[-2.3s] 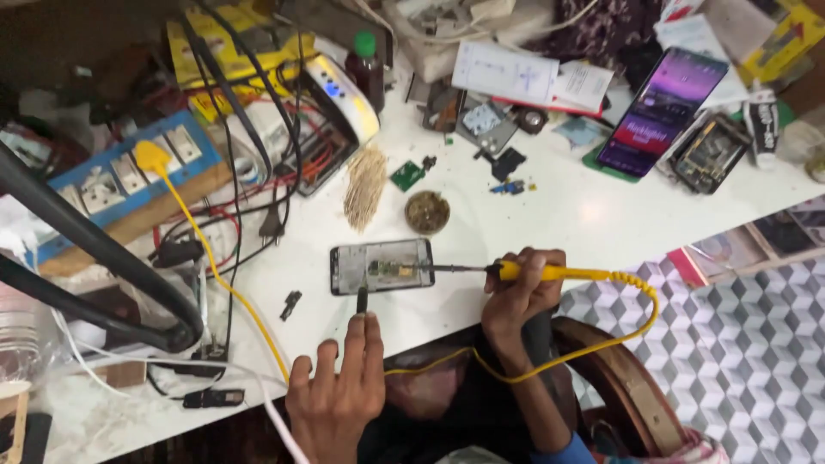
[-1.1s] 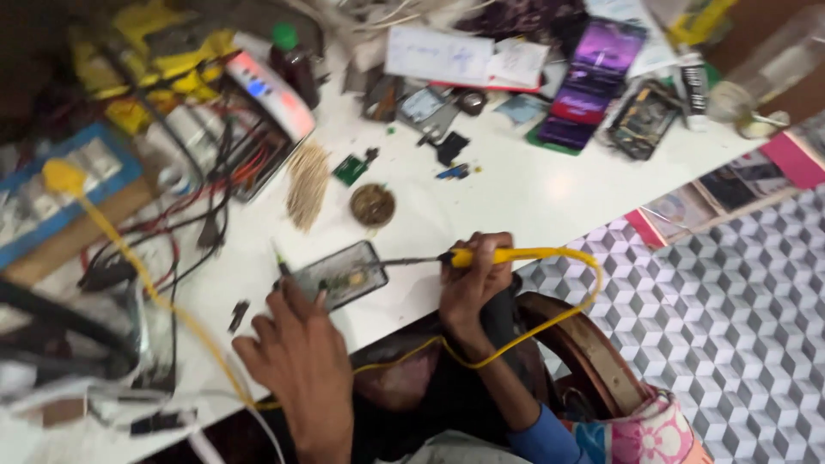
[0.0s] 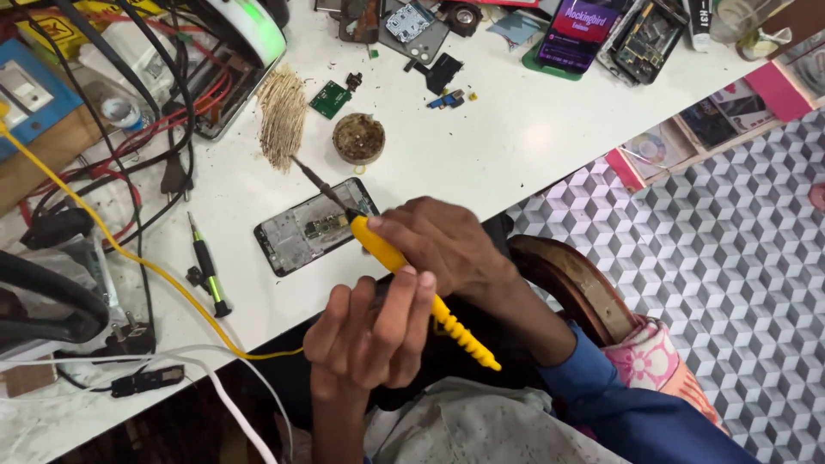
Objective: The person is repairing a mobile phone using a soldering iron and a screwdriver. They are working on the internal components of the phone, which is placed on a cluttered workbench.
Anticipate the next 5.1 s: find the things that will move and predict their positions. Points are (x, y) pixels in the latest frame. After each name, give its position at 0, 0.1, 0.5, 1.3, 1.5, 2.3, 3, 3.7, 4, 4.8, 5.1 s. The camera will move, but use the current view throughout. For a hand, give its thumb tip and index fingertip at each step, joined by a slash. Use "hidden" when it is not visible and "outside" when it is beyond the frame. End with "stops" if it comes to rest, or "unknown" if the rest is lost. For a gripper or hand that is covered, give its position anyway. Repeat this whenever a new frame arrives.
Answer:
yellow soldering iron: (391, 255) (370, 261) (347, 266) (315, 284) (323, 286) (316, 275) (332, 271) (357, 216) (353, 238) (347, 250) (357, 257)
round tin of brown flux: (358, 138) (358, 138) (358, 138) (391, 90) (430, 65) (333, 88) (340, 92) stops
left hand: (406, 280)/(418, 275) (394, 280)/(396, 287) (370, 280)/(372, 279) (334, 298)/(335, 296) (348, 308)/(344, 298) (345, 288)/(334, 283) (328, 301)/(349, 283) (380, 237)/(385, 230) (362, 254)/(374, 246) (367, 278)/(374, 272) (390, 284)/(389, 277)
right hand: (379, 240)/(377, 217) (395, 214)/(418, 185) (385, 158)/(425, 67) (398, 115)/(483, 9) (450, 92)/(567, 6) (345, 109)/(420, 8) (328, 123)/(393, 16) (470, 172)/(471, 173) (566, 84)/(648, 34) (583, 51)/outside (612, 36)/outside

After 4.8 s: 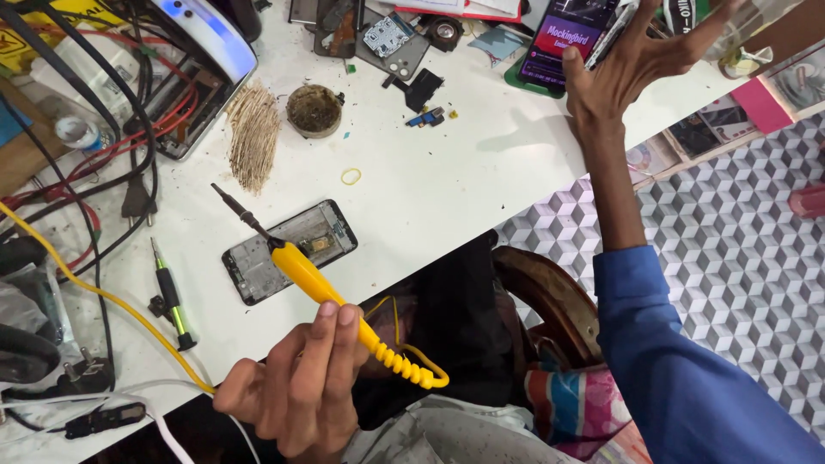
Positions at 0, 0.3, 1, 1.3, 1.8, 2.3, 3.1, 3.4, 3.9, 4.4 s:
yellow soldering iron: (316, 286) (326, 294) (402, 256) (405, 243) (431, 184) (429, 204) (453, 171) (477, 162) (482, 163) (486, 177)
green and black screwdriver: (169, 291) (169, 291) (169, 291) (169, 291) (169, 291) (169, 291) (195, 312) (329, 303) (256, 265) (241, 273)
left hand: (338, 314)/(343, 310) (361, 320)/(359, 316) (433, 296)/(445, 269) (432, 296)/(442, 273) (231, 273)/(184, 288) (206, 323)/(164, 370) (193, 357)/(182, 362) (307, 339)/(292, 344) (189, 281)/(203, 272) (223, 264)/(222, 253)
right hand: (565, 68)/(668, 7) (594, 54)/(694, 6) (360, 282)/(378, 220) (389, 248)/(391, 204) (419, 178)/(413, 158) (412, 198)/(413, 180) (451, 167)/(441, 150) (485, 160)/(464, 141) (502, 156)/(469, 148) (512, 154)/(486, 168)

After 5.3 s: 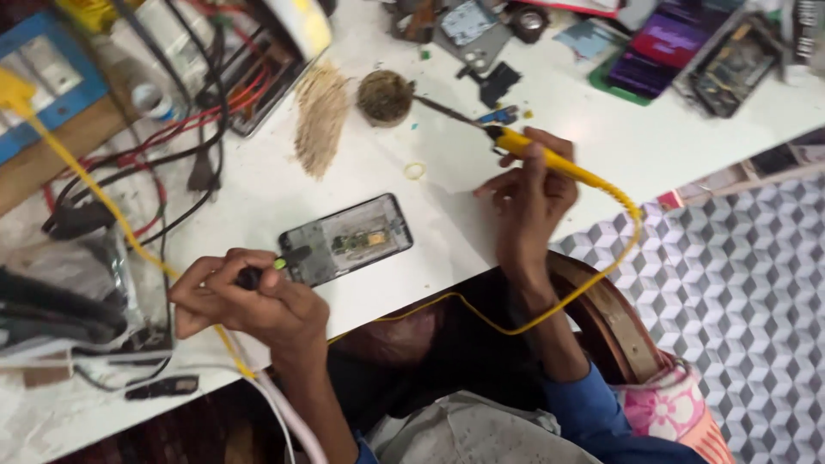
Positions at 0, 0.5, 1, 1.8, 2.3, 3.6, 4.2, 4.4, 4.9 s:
yellow soldering iron: (538, 153) (524, 157) (517, 134) (514, 123) (502, 125) (559, 182) (565, 192) (561, 191) (572, 188)
green and black screwdriver: (286, 260) (303, 269) (298, 284) (321, 258) (326, 257) (320, 256) (324, 258) (310, 278) (318, 262)
left hand: (260, 264)/(262, 265) (283, 288)/(270, 276) (267, 307)/(258, 297) (306, 264)/(297, 257) (324, 253)/(309, 257) (299, 256)/(280, 255) (304, 262)/(290, 262) (286, 291)/(273, 275) (301, 259)/(296, 255)
right hand: (536, 147)/(523, 136) (523, 150)/(509, 140) (494, 127)/(497, 106) (491, 119)/(494, 96) (485, 134)/(488, 102) (567, 177)/(543, 170) (572, 185)/(542, 177) (571, 186)/(541, 179) (584, 182)/(555, 178)

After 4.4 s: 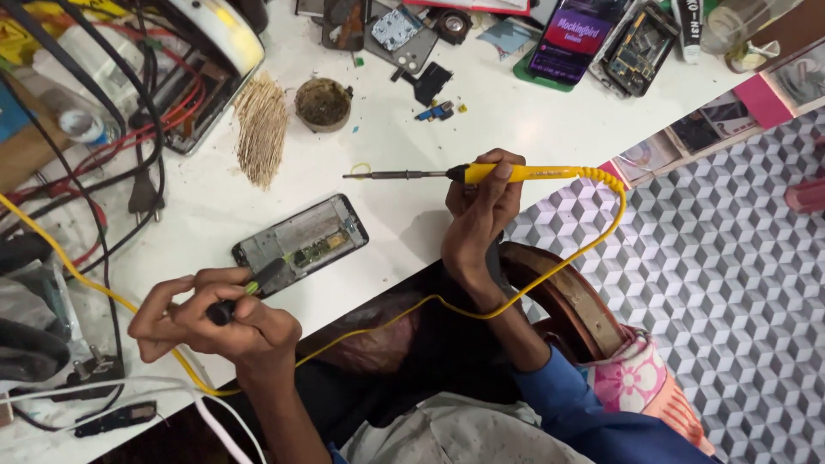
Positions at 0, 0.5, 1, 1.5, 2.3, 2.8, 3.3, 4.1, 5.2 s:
yellow soldering iron: (500, 173) (511, 170) (481, 199) (490, 178) (471, 204) (456, 193) (461, 191) (473, 112) (433, 122)
green and black screwdriver: (262, 280) (273, 266) (265, 287) (280, 279) (283, 277) (278, 264) (282, 262) (301, 266) (285, 273)
left hand: (237, 294)/(225, 284) (254, 265)/(249, 263) (254, 283)/(247, 275) (269, 285)/(261, 281) (265, 287)/(259, 284) (260, 258)/(254, 262) (272, 256)/(262, 260) (308, 264)/(290, 270) (276, 272)/(265, 273)
right hand: (508, 167)/(481, 165) (520, 163)/(496, 163) (486, 189)/(466, 190) (510, 163)/(479, 173) (480, 192)/(460, 197) (455, 179)/(438, 191) (456, 176)/(445, 186) (461, 100)/(457, 107) (401, 125)/(406, 112)

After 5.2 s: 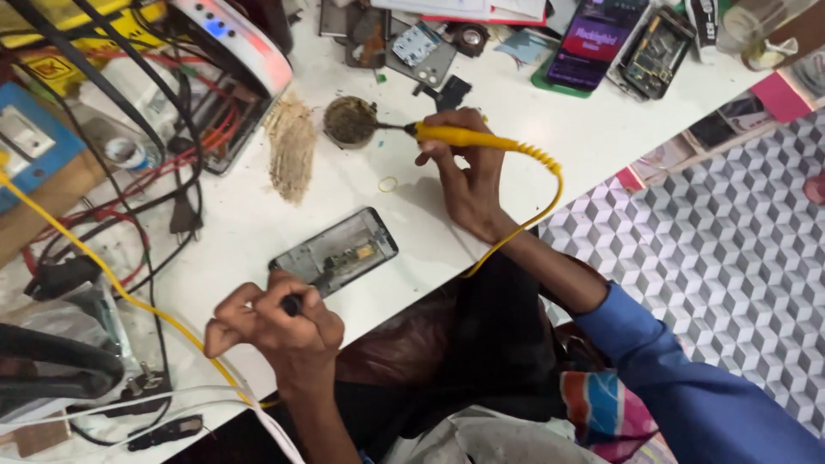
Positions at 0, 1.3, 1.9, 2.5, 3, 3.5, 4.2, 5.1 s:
yellow soldering iron: (454, 134) (486, 190) (479, 194) (445, 219) (385, 241) (464, 198) (510, 166) (488, 134)
left hand: (309, 285)/(296, 287) (315, 281)/(299, 283) (318, 277)/(303, 280) (294, 298)/(284, 299) (282, 293)/(273, 296) (289, 282)/(278, 288) (279, 288)/(274, 289) (297, 274)/(284, 273)
right hand: (424, 138)/(428, 125) (487, 176)/(473, 194) (479, 178)/(467, 195) (408, 215)/(418, 222) (351, 239)/(378, 245) (436, 193)/(435, 193) (486, 160)/(495, 142) (469, 130)/(476, 115)

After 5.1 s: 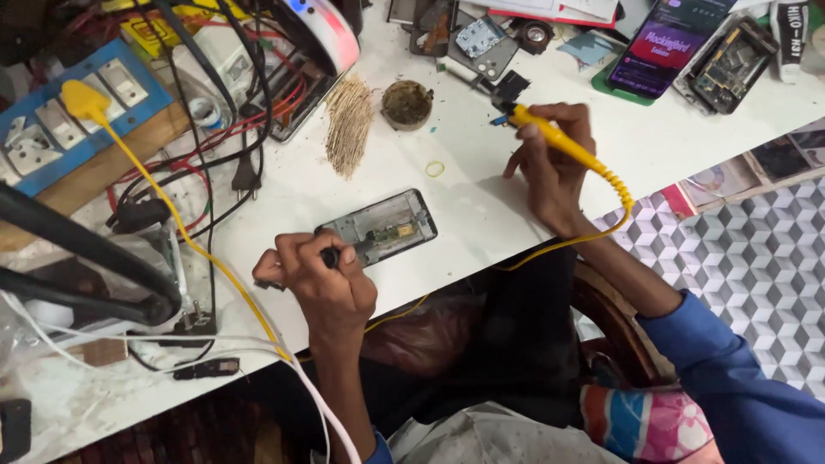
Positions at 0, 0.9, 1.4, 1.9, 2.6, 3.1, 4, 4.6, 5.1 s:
yellow soldering iron: (547, 131) (496, 144) (565, 161) (541, 212) (535, 213) (524, 223) (476, 204) (426, 211) (413, 176)
green and black screwdriver: (357, 249) (355, 255) (355, 253) (362, 256) (362, 261) (360, 259) (361, 254) (331, 235) (342, 249)
left hand: (344, 244)/(332, 243) (345, 253)/(335, 256) (344, 249)/(331, 251) (355, 256)/(343, 257) (353, 264)/(343, 262) (351, 260)/(342, 259) (363, 249)/(349, 252) (338, 263)/(343, 257) (380, 227)/(355, 185)
right hand: (527, 126)/(536, 112) (470, 150)/(475, 128) (570, 153)/(551, 150) (549, 190)/(536, 205) (541, 191)/(524, 212) (515, 199)/(514, 219) (439, 193)/(448, 200) (389, 207)/(414, 209) (372, 206)/(381, 181)

